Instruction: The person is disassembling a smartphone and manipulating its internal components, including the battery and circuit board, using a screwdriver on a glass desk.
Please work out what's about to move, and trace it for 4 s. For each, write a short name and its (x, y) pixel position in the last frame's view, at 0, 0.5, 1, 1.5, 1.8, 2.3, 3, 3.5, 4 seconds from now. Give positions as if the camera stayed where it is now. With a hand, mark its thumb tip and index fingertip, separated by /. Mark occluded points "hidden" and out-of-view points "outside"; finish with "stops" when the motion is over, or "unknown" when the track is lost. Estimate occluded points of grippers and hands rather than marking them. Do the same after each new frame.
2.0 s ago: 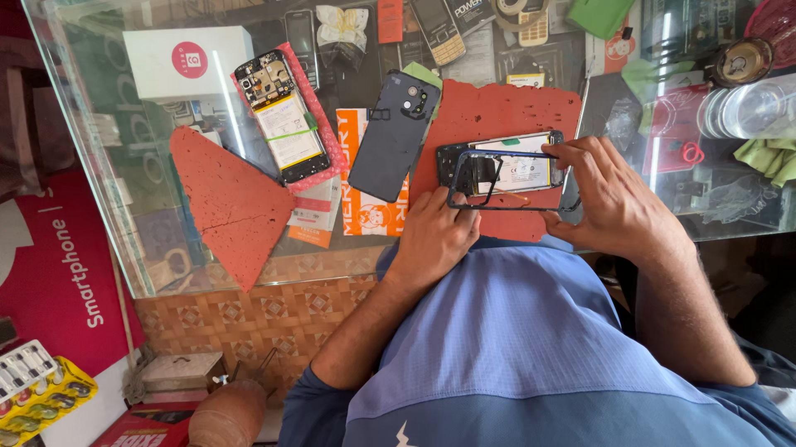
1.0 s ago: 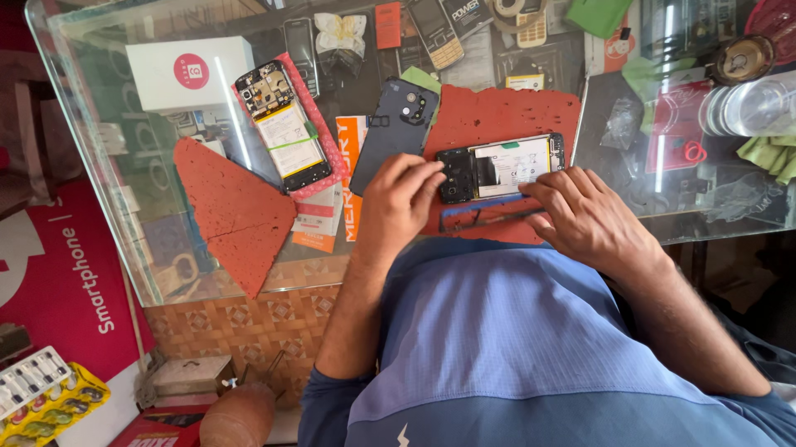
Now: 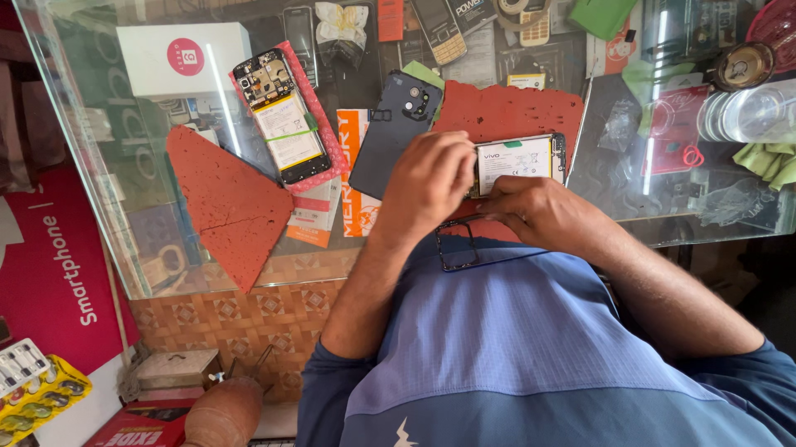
blue phone mid-frame: (498, 241) (484, 215) stops
left hand: (468, 158)/(466, 150) (399, 246)/(419, 222) (433, 224)/(441, 202) stops
right hand: (489, 223)/(478, 215) (485, 195)/(478, 184) (494, 193)/(479, 188) (495, 197)/(484, 187) (494, 195)/(480, 186) (496, 200)/(478, 187) (493, 203)/(476, 188) (491, 204)/(488, 191) (488, 200)/(479, 187)

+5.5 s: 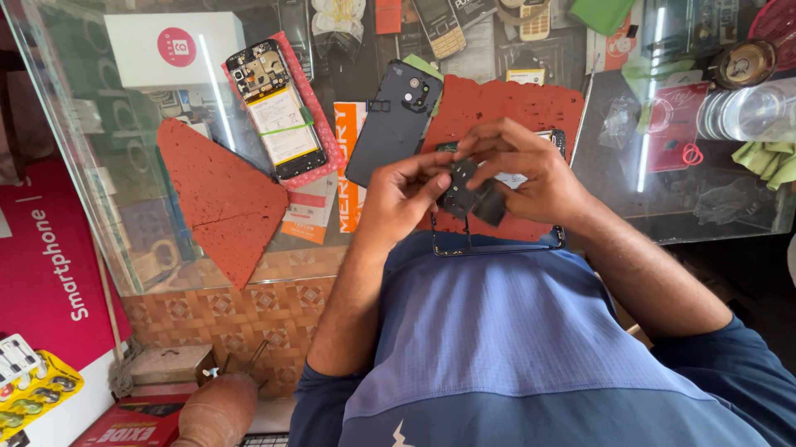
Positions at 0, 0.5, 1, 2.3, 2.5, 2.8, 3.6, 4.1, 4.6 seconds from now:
blue phone mid-frame: (498, 230) (498, 230) (498, 230) (508, 215) (518, 178) (512, 164) (513, 160) stops
black motherboard cover: (468, 191) (454, 174) (456, 174) (464, 167) stops
left hand: (447, 178)/(451, 158) (440, 170)/(437, 151) (444, 185)/(447, 155) (435, 235)/(436, 224) (442, 197)/(436, 188) (441, 173)/(431, 155) (465, 204)/(453, 147) (466, 201)/(451, 147) (465, 200)/(453, 139)
right hand: (502, 187)/(473, 183) (464, 203)/(452, 150) (464, 199)/(456, 155) (579, 242)/(564, 210) (569, 180)/(573, 155) (563, 162)/(568, 123) (555, 199)/(563, 117) (554, 194)/(557, 122) (557, 191)/(558, 122)

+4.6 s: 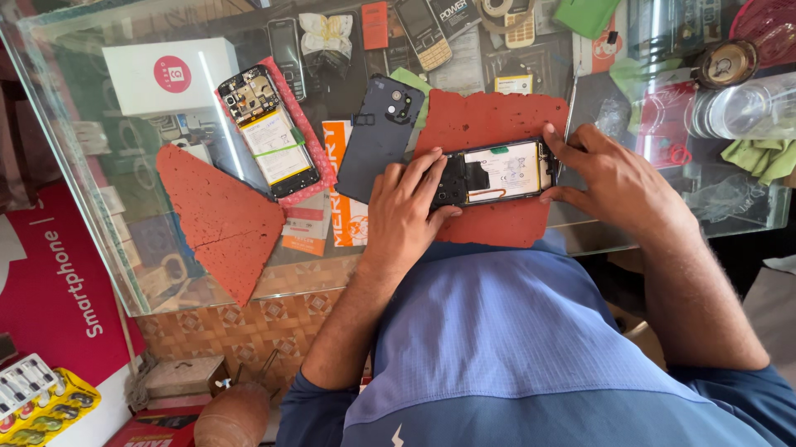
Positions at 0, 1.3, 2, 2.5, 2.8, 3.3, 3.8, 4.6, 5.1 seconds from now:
blue phone mid-frame: (494, 174) (492, 187) (485, 210) (477, 204) (469, 208) (463, 206) (489, 217) (499, 221) (485, 204)
opened smartphone with white battery: (494, 173) (491, 185) (484, 203) (477, 201) (470, 206) (464, 202) (488, 205) (497, 217) (485, 206)
left hand: (457, 213)/(441, 155) (455, 227)/(443, 173) (457, 234)/(436, 194) (441, 217)/(445, 198) (455, 217)/(464, 196) (432, 213)/(435, 187) (452, 241)/(474, 217) (464, 236)/(477, 193) (460, 213)/(471, 188)
right hand: (548, 200)/(546, 132) (556, 138)/(563, 135) (527, 202)/(514, 186) (514, 201)/(507, 190) (483, 217)/(479, 201) (497, 206)/(503, 193) (498, 230)/(504, 222) (536, 217)/(542, 204) (498, 207)/(502, 195)

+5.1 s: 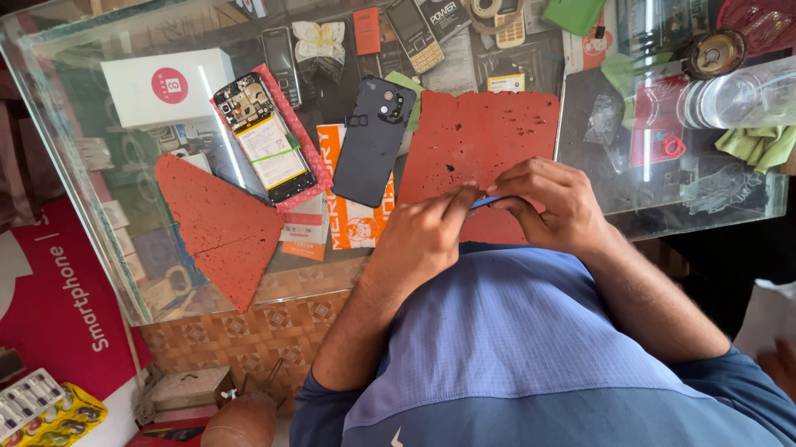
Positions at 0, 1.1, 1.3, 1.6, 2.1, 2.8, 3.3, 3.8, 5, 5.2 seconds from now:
blue phone mid-frame: (484, 201) (473, 206) (473, 209) (478, 206) (476, 211) (477, 206) (481, 199) (496, 213) (499, 197) (499, 197)
opened smartphone with white battery: (484, 202) (473, 206) (473, 209) (478, 206) (476, 211) (477, 206) (481, 199) (496, 212) (499, 197) (499, 197)
thin metal pry tool: (561, 113) (561, 113) (561, 113) (561, 113) (561, 113) (561, 113) (561, 113) (561, 113) (613, 138) (587, 144)
left hand: (459, 211)/(469, 185) (447, 219)/(457, 198) (444, 222)/(457, 199) (457, 213)/(461, 200) (451, 216)/(465, 201) (466, 206)/(473, 195) (471, 199)/(477, 186) (480, 215)/(507, 181) (472, 214)/(465, 201) (473, 213)/(465, 199)
right hand: (497, 204)/(500, 191) (478, 211)/(482, 196) (479, 209)/(488, 208) (485, 214)/(480, 191) (481, 206)/(491, 206) (489, 198)/(493, 198) (511, 198)/(499, 188) (513, 215)/(510, 197) (613, 118)/(613, 125) (557, 149)/(562, 147)

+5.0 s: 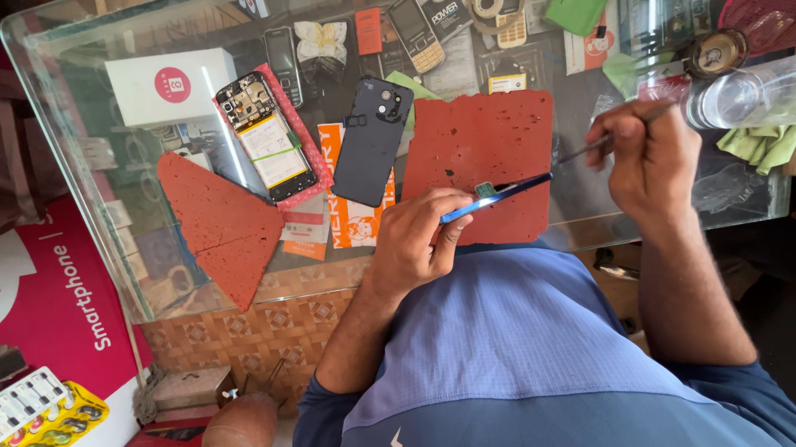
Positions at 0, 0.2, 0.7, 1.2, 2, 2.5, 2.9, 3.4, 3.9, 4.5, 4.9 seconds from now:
blue phone mid-frame: (496, 197) (497, 197) (498, 193) (490, 181) (473, 210) (474, 208) (478, 207) (477, 216) (476, 211) (463, 221) (481, 226)
opened smartphone with white battery: (496, 197) (497, 197) (498, 193) (490, 186) (473, 211) (474, 208) (478, 204) (477, 215) stops
thin metal pry tool: (612, 137) (586, 143) (610, 231) (528, 259) (498, 239) (502, 247) (502, 237) (482, 250) (480, 241) (533, 231) (549, 271)
left hand: (470, 214)/(463, 201) (471, 213)/(462, 199) (469, 210)/(467, 192) (464, 198)/(462, 183) (455, 213)/(463, 201) (471, 210)/(468, 196) (466, 218)/(458, 198) (464, 217)/(462, 209) (457, 207)/(459, 202) (443, 226)/(440, 209) (454, 233)/(462, 213)
right hand: (613, 117)/(613, 124) (556, 149)/(562, 146) (531, 214)/(551, 210) (492, 221)/(521, 237) (481, 216)/(488, 203) (476, 213)/(486, 198) (486, 212)/(490, 195) (478, 215)/(474, 207) (479, 216)/(476, 194) (492, 212)/(507, 192) (494, 231)/(502, 198)

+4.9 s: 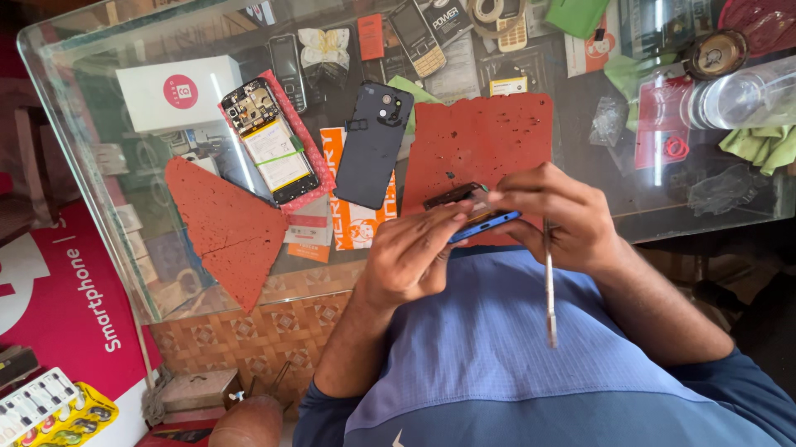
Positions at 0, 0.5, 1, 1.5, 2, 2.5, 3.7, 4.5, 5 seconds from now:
blue phone mid-frame: (481, 223) (471, 191) (466, 202) (466, 198) (471, 196) (469, 193) (473, 193) (477, 189) (455, 187)
opened smartphone with white battery: (471, 211) (471, 191) (466, 202) (466, 198) (471, 198) (469, 196) (473, 200) (476, 200) (454, 199)
thin metal pry tool: (549, 267) (619, 199) (518, 248) (516, 244) (522, 242) (519, 241) (520, 238) (526, 235) (506, 245)
left hand: (455, 231)/(462, 211) (429, 199)/(420, 179) (448, 201)/(441, 194) (445, 193)/(442, 189) (451, 192)/(448, 191) (447, 187)/(444, 185) (451, 189)/(446, 188) (458, 182)/(453, 182) (435, 177)/(431, 178)
right hand: (495, 228)/(503, 196) (546, 198)/(551, 184) (497, 205)/(490, 201) (489, 200)/(485, 198) (496, 191)/(494, 192) (494, 190)/(491, 194) (490, 188)/(491, 189) (492, 184)/(496, 185) (479, 184)/(482, 187)

